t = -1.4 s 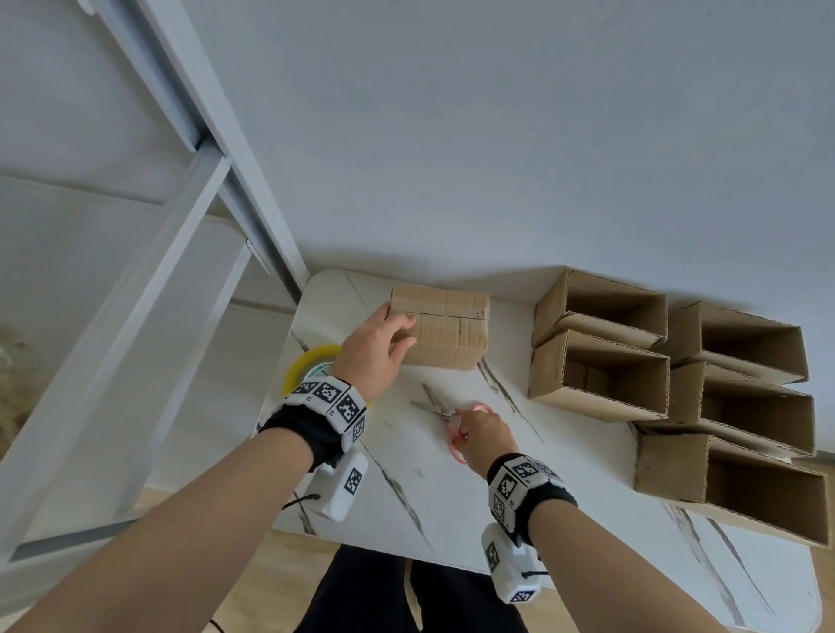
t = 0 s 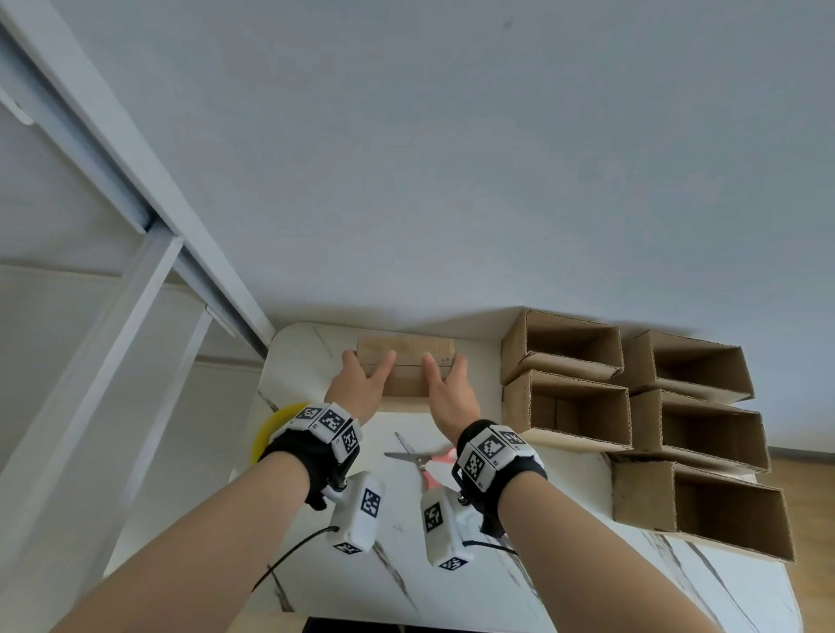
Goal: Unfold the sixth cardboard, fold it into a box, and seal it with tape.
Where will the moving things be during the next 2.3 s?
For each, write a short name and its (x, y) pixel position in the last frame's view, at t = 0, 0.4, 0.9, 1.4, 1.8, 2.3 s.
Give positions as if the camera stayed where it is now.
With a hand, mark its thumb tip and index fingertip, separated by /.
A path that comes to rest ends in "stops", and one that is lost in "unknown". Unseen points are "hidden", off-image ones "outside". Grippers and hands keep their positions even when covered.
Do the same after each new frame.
small cardboard box: (406, 368) (404, 369) (409, 392) (426, 376) (425, 366) (431, 361)
left hand: (391, 353)/(364, 363) (354, 343)/(357, 360) (361, 342)/(374, 369) (374, 347)/(389, 359) (379, 354)/(383, 348) (387, 348)/(386, 329)
right hand: (427, 355)/(443, 353) (441, 351)/(443, 368) (459, 352)/(454, 375) (466, 400)/(466, 377) (480, 356)/(470, 355) (477, 360)/(481, 344)

